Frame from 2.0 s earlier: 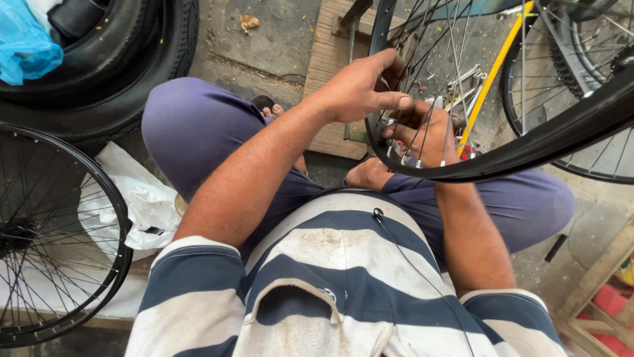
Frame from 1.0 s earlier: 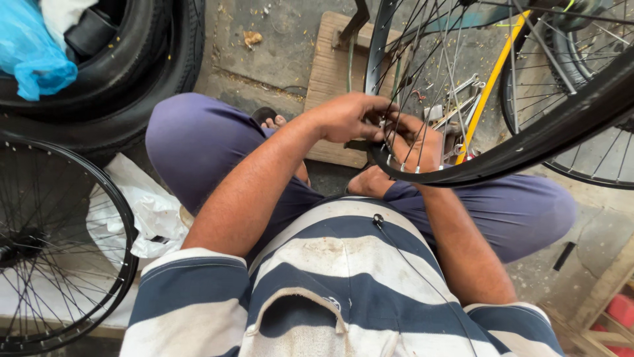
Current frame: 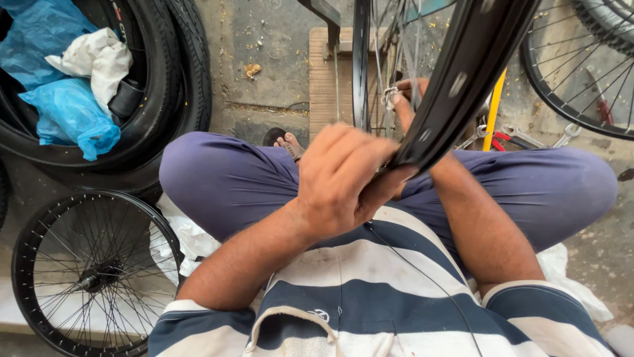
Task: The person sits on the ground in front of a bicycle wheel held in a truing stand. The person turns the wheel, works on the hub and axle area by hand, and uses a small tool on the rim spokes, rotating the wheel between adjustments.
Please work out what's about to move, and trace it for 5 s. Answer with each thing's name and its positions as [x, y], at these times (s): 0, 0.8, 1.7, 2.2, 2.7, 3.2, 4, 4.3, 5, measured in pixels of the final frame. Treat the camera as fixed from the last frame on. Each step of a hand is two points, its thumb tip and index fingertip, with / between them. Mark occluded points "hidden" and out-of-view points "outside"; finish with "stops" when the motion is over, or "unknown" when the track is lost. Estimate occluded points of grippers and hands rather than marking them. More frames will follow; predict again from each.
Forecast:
black spoked bicycle wheel: [431, 64] [422, 67] [415, 72] [420, 75] [443, 58] [447, 61] [452, 65] [438, 75] [446, 52]
small round metal spoke wrench: [390, 98] [394, 119] [390, 129] [400, 112] [369, 122] [370, 129] [366, 142] [364, 147] [357, 142]
left hand: [402, 174]/[388, 154] [357, 172]/[355, 152] [381, 191]/[361, 159] [364, 157]/[358, 142] [364, 99]/[362, 87] [372, 120]/[376, 108] [375, 132]/[365, 114] [360, 147]/[378, 135] [360, 146]/[377, 134]
right hand: [393, 90]/[401, 78] [391, 124]/[390, 116] [382, 113]/[386, 129] [399, 113]/[398, 107] [377, 130]/[373, 112] [370, 131]/[373, 118] [371, 163]/[367, 151] [370, 180]/[373, 168] [384, 132]/[389, 114]

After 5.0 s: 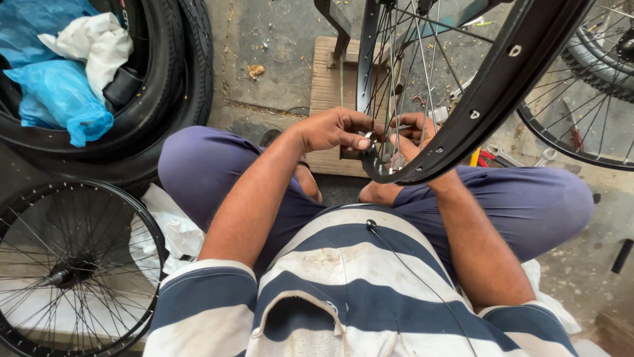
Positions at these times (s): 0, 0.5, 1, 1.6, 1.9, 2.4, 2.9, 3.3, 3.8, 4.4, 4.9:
black spoked bicycle wheel: [456, 64] [437, 81] [441, 81] [452, 79] [446, 88] [438, 88] [458, 85] [438, 76] [457, 71] [466, 75] [467, 71]
small round metal spoke wrench: [369, 142] [365, 135] [378, 128] [366, 130] [390, 109] [398, 112] [396, 113] [379, 126] [381, 120] [377, 127] [378, 140]
left hand: [372, 145]/[387, 136] [377, 126]/[372, 120] [375, 130]/[373, 119] [371, 102]/[363, 91] [416, 176]/[406, 151] [364, 184]/[364, 165] [369, 189]/[367, 168] [375, 180]/[368, 164] [380, 99]/[381, 92] [379, 136]/[374, 123] [387, 127]/[383, 122]
right hand: [391, 135]/[396, 119] [372, 142]/[374, 114] [371, 137]/[378, 118] [368, 135]/[371, 121] [384, 107]/[392, 90] [400, 108]/[399, 94] [395, 119]/[397, 99] [384, 128]/[384, 110] [379, 123]/[377, 109] [383, 139]/[390, 118] [388, 144]/[395, 130]

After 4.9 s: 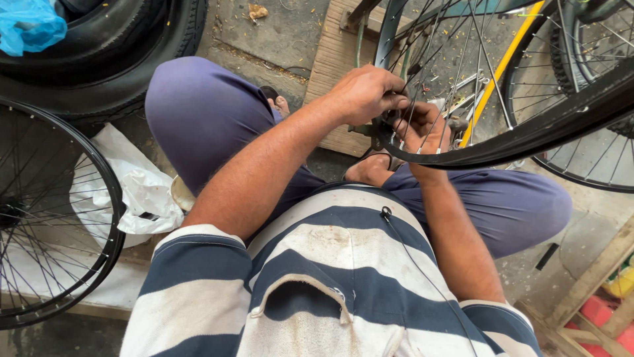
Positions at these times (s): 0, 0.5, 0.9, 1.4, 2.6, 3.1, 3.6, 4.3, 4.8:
black spoked bicycle wheel: [500, 60] [498, 57] [503, 49] [510, 51] [499, 54] [499, 63] [499, 65] [498, 62] [489, 61]
small round metal spoke wrench: [390, 115] [396, 110] [405, 134] [393, 118] [408, 88] [388, 105] [391, 104] [385, 114] [385, 102]
left hand: [405, 103]/[399, 97] [401, 121]/[395, 99] [395, 131]/[415, 119] [405, 127]/[395, 107] [404, 86]/[398, 79] [399, 78]/[396, 69] [405, 108]/[411, 85] [380, 121]/[394, 106] [394, 106]/[380, 84]
right hand: [398, 121]/[408, 108] [396, 136]/[406, 129] [408, 161]/[413, 152] [393, 146]/[400, 138] [402, 97]/[405, 79] [386, 119]/[391, 98] [389, 111]/[399, 98] [395, 146]/[398, 137] [394, 133]/[396, 118]

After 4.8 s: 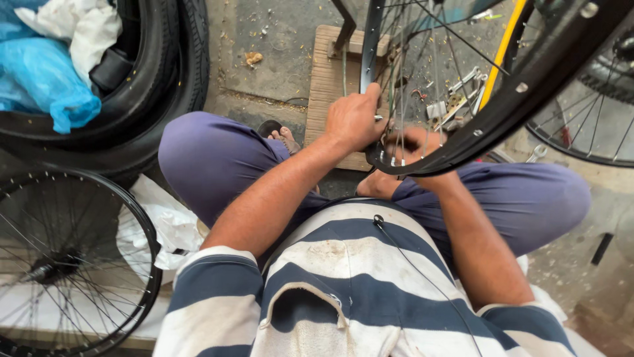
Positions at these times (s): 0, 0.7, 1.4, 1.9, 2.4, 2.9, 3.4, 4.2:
black spoked bicycle wheel: [471, 64] [431, 82] [473, 76] [476, 73] [450, 88] [420, 97] [438, 83] [434, 89]
small round metal spoke wrench: [378, 118] [379, 121] [380, 123] [380, 116] [379, 108] [380, 102] [382, 95] [401, 109]
left hand: [387, 121]/[371, 102] [408, 112]/[404, 105] [383, 97]/[390, 72] [387, 96]/[391, 71] [377, 101]/[383, 75] [369, 100]/[376, 76] [425, 170]/[412, 148] [368, 172]/[370, 151]
right hand: [392, 145]/[392, 131] [376, 124]/[377, 110] [378, 129]/[387, 118] [380, 123]/[372, 110] [374, 118]/[368, 108] [365, 128]/[367, 101] [384, 98]/[388, 87] [406, 106]/[412, 96]

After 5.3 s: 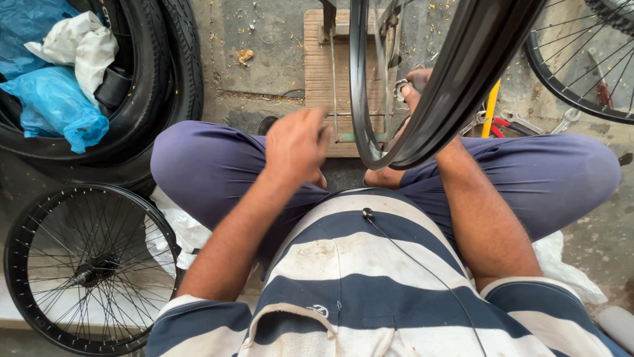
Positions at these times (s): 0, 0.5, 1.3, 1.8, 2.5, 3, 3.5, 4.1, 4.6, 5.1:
black spoked bicycle wheel: [431, 64] [431, 64] [431, 64] [431, 64] [380, 56] [337, 50] [334, 52] [394, 30] outside outside
small round metal spoke wrench: [402, 90] [403, 89] [402, 86] hidden hidden [364, 119] [363, 120] hidden hidden hidden
left hand: [330, 131]/[323, 116] [327, 105]/[317, 102] [327, 104]/[319, 110] [336, 97]/[335, 90] unknown
right hand: [405, 86]/[410, 72] [405, 87]/[410, 75] [400, 78]/[402, 67] [385, 82]/[381, 88] [380, 112]/[380, 95] [352, 137]/[366, 86] [351, 135]/[363, 93] [363, 126]/[364, 90] outside outside

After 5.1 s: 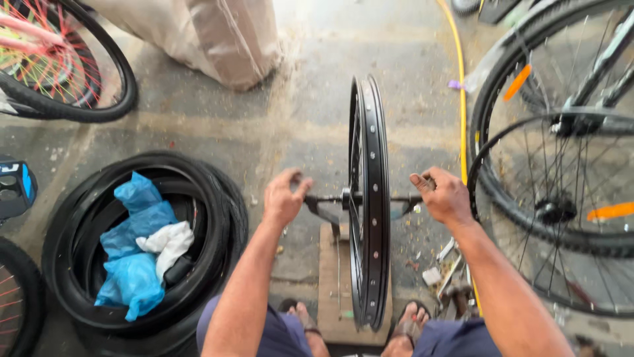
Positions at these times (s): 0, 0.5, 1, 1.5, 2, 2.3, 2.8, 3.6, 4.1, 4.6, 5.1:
black spoked bicycle wheel: [369, 200] [369, 200] [369, 200] [369, 200] [355, 199] [350, 197] [349, 196] [357, 196] [421, 178] outside [612, 277]
truing stand screw knob with green tie: [426, 195] [435, 193] [425, 191] [431, 197] [438, 197] [437, 199] [440, 199] [444, 195] [452, 204] stops
left hand: [309, 180]/[298, 172] [308, 179]/[302, 178] [308, 178]/[302, 176] [307, 179]/[301, 178] [348, 154]/[341, 138] [357, 160]/[357, 154] [348, 153]/[357, 156] [361, 147]/[364, 141] [441, 166]/[379, 123] unknown
right hand: [415, 177]/[427, 180] [404, 181]/[419, 180] [407, 182]/[424, 176] [410, 196]/[427, 179] [445, 189]/[431, 185] [444, 192]/[433, 185] [446, 196]/[435, 183] [452, 194]/[443, 172] outside/[550, 263] outside outside

